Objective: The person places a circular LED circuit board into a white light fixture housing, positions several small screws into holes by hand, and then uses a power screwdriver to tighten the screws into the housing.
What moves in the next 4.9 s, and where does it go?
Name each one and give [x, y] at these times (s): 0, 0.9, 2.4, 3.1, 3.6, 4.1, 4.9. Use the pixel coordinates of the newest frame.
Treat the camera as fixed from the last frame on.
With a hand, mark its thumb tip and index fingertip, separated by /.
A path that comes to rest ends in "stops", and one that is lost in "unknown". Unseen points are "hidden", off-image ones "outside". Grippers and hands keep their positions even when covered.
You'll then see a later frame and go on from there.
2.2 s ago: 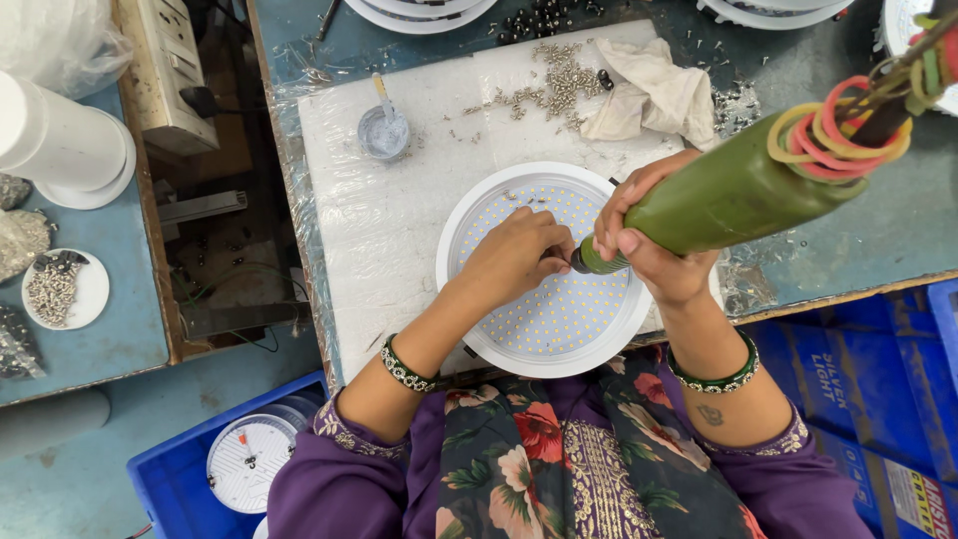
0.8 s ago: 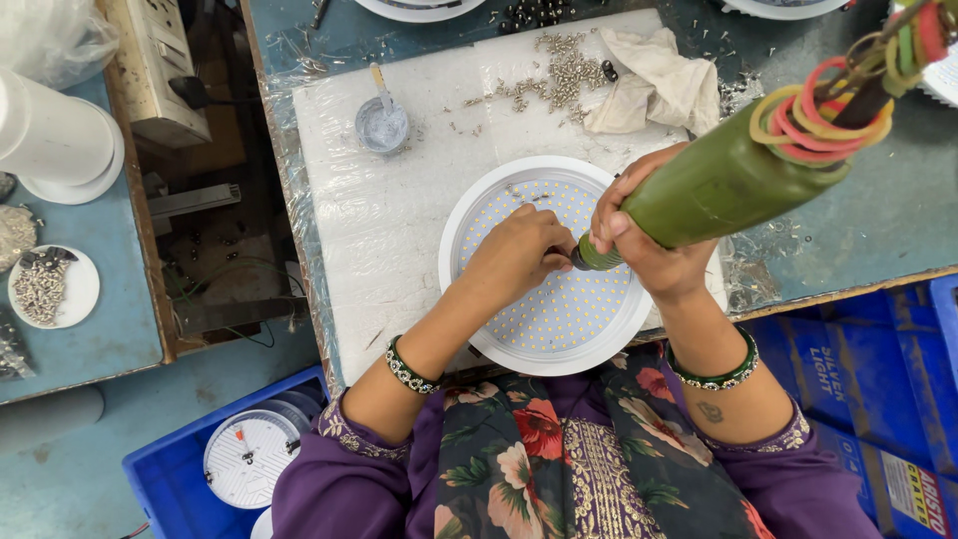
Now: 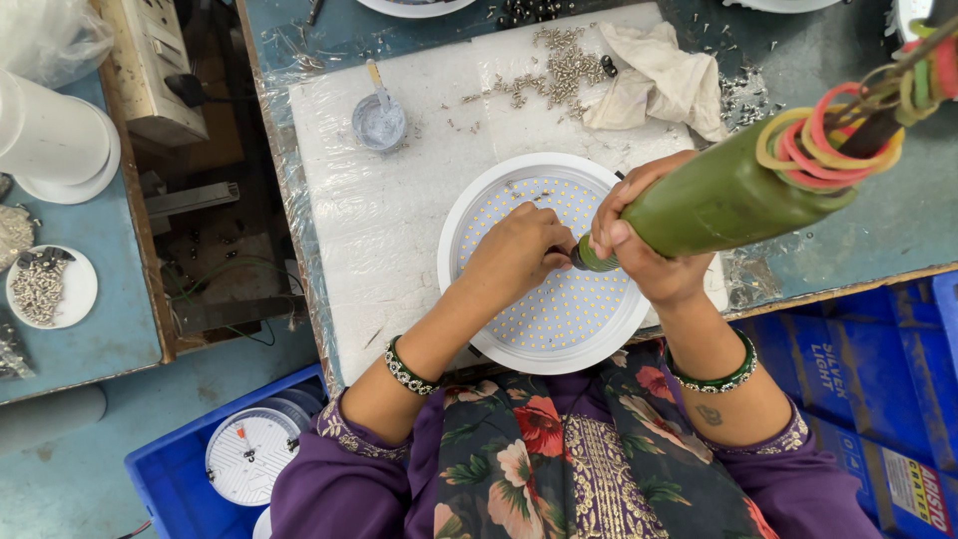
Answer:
green power screwdriver: [718, 196] [719, 197] [742, 192] [750, 190] [805, 189] [801, 202] [795, 204]
left hand: [568, 269]/[568, 256] [567, 267]/[569, 254] [566, 257]/[561, 250] [565, 259]/[560, 249] [537, 234]/[539, 222] [522, 209]/[518, 200] [521, 210]/[518, 201]
right hand: [608, 219]/[630, 194] [606, 218]/[636, 192] [626, 217]/[652, 184] [625, 218]/[655, 179] [669, 224]/[702, 192] [664, 245]/[692, 206] [659, 247]/[684, 211]

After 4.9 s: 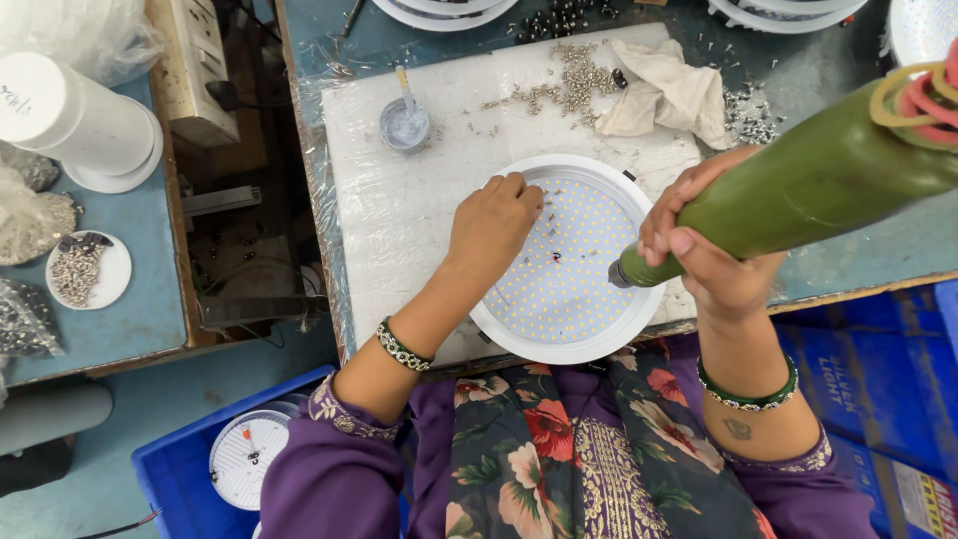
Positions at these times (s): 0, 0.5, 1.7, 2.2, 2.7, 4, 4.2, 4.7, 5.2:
green power screwdriver: [793, 187] [784, 197] [753, 237] [747, 238] [714, 227] [692, 240] [678, 265] [753, 234] [794, 221]
small silver screw: hidden [546, 220] [575, 288] [571, 284] hidden hidden hidden [563, 293] [563, 293]
left hand: [536, 212]/[533, 203] [541, 226]/[538, 216] [570, 296]/[572, 283] [569, 290]/[571, 245] [555, 289]/[564, 242] [558, 289]/[565, 243] [556, 289]/[563, 241] [521, 251]/[517, 217] [526, 198]/[528, 194]
right hand: [670, 228]/[692, 197] [672, 232]/[701, 189] [685, 264]/[699, 211] [666, 265]/[691, 212] [602, 259]/[628, 225] [587, 262]/[610, 234] [583, 269]/[611, 246] [631, 249]/[665, 217] [678, 241]/[708, 214]

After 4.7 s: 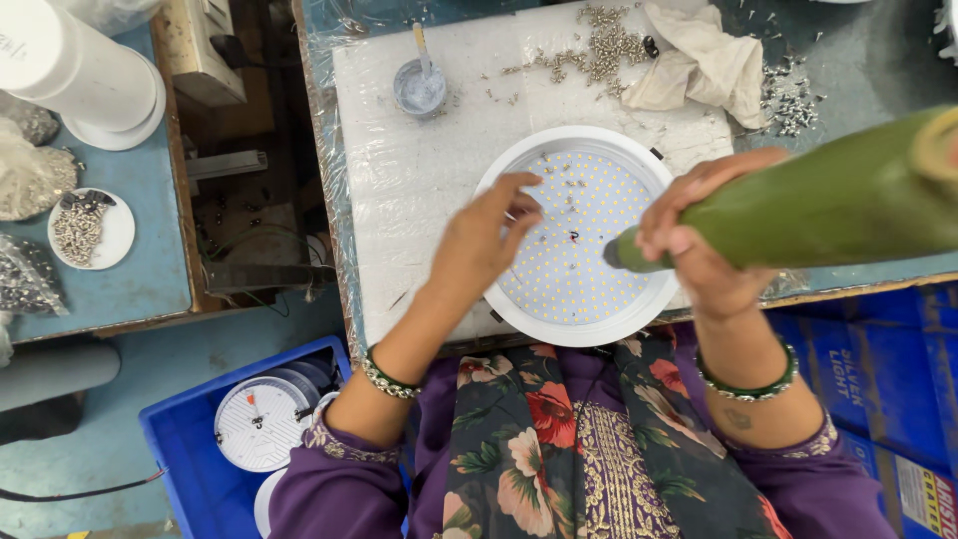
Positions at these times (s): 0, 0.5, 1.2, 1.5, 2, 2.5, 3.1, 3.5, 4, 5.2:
green power screwdriver: [801, 207] [847, 193] [839, 122] [829, 118] [816, 107] [775, 49] [740, 34] [731, 30] [704, 13] [831, 55]
small silver screw: hidden hidden [592, 222] [589, 221] [589, 192] [580, 156] [579, 154] hidden hidden hidden
left hand: [537, 219]/[534, 182] [543, 164]/[546, 159] [580, 223]/[575, 184] [582, 221]/[576, 181] [582, 186]/[579, 144] [575, 157]/[571, 114] [575, 160]/[581, 113] [580, 152]/[592, 116] [579, 151]/[587, 111] [570, 202]/[562, 194]
right hand: [663, 219]/[703, 184] [715, 211]/[749, 183] [738, 143]/[768, 97] [727, 147]/[755, 105] [701, 126]/[743, 79] [673, 71]/[707, 38] [643, 63]/[676, 32] [637, 60]/[663, 27] [614, 30]/outside [686, 115]/[721, 64]

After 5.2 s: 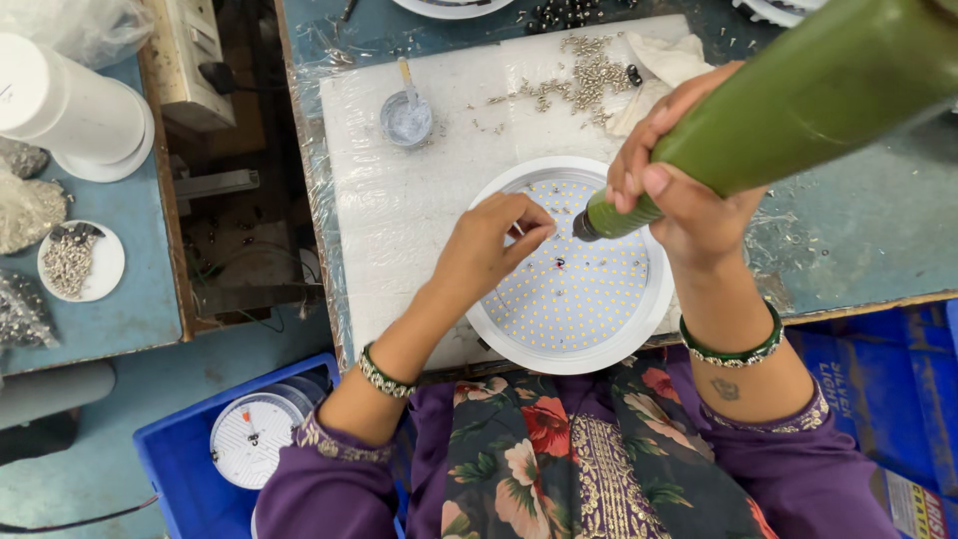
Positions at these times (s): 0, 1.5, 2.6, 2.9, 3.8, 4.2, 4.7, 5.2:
green power screwdriver: [771, 112] [759, 303] [867, 282] [863, 268] [872, 270] [864, 260] [846, 256] [844, 273]
round white light housing with LED board: [566, 265] [566, 265] [580, 239] [587, 217] stops
left hand: [551, 233]/[543, 225] [562, 320]/[566, 271] [525, 332]/[543, 317] [532, 310]/[551, 298] [620, 285]/[615, 278] [612, 269]/[614, 268] stops
right hand: [647, 163]/[676, 116] [653, 334]/[671, 280] [787, 284]/[820, 242] [800, 269]/[835, 233] [757, 289]/[784, 250] [772, 270]/[804, 217] [779, 268]/[813, 217] [777, 277]/[821, 224]

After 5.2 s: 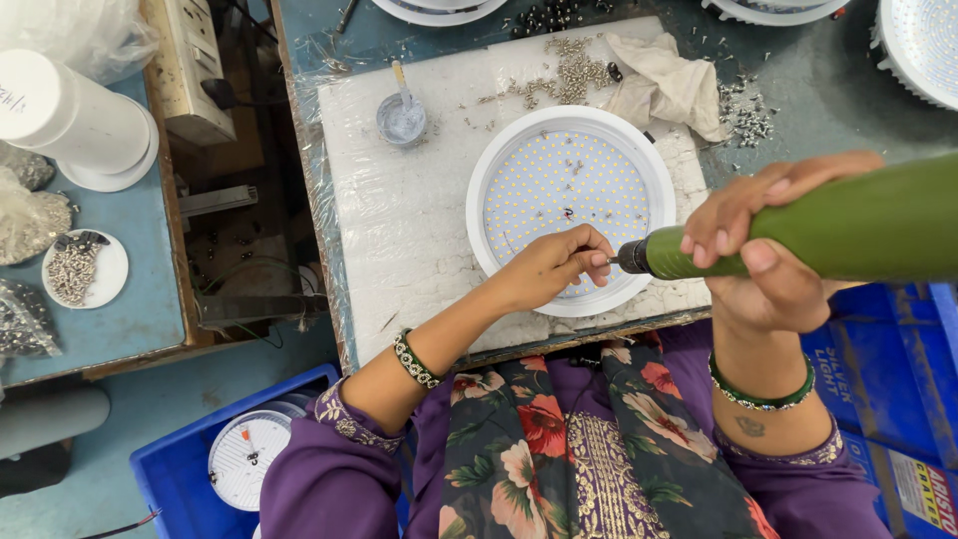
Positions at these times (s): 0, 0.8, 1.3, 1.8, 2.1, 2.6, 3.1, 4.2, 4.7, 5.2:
green power screwdriver: [816, 232] [778, 253] [776, 259] [763, 256] [733, 267] [718, 267] [711, 267] [707, 255] [765, 234] [831, 202]
small silver screw: [611, 260] [575, 279] [576, 281] [575, 281] [566, 287] hidden hidden hidden hidden hidden
left hand: [602, 256]/[607, 260] [564, 284]/[561, 248] [567, 278]/[558, 241] [570, 279]/[564, 241] [564, 289]/[568, 240] [557, 286]/[568, 239] [558, 285]/[563, 244] [557, 288]/[565, 253] [521, 238]/[515, 205] [571, 190]/[571, 177]
right hand: [754, 241]/[792, 189] [689, 268]/[713, 232] [702, 278]/[723, 237] [687, 277]/[711, 235] [641, 285]/[666, 247] [613, 281]/[644, 243] [605, 272]/[635, 245] [598, 265]/[627, 239] [689, 242]/[717, 208] [729, 222]/[760, 188]

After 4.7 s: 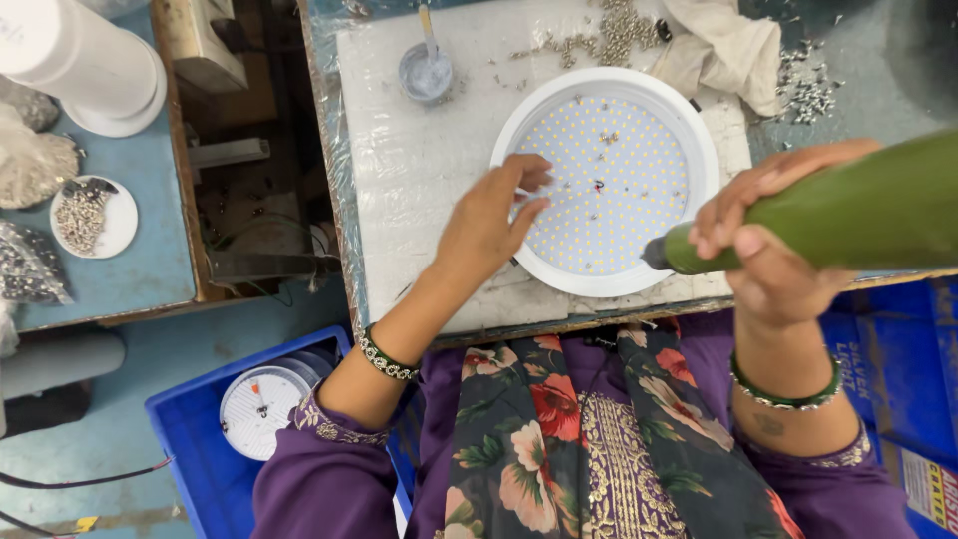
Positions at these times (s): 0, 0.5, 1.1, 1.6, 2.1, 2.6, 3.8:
green power screwdriver: [831, 214] [915, 181] [933, 152] [875, 126] [852, 148] [763, 206] [569, 25]
small silver screw: hidden hidden [597, 151] [609, 212] [605, 217] [560, 240] hidden
left hand: [546, 204]/[542, 167] [602, 154]/[603, 139] [595, 157]/[588, 149] [598, 211]/[598, 184] [592, 218]/[587, 185] [554, 244]/[539, 210] [499, 166]/[491, 155]
right hand: [741, 218]/[777, 182] [790, 198]/[830, 160] [805, 175]/[844, 140] [782, 150]/[814, 102] [769, 176]/[808, 115] [654, 234]/[686, 189] [491, 90]/[503, 73]

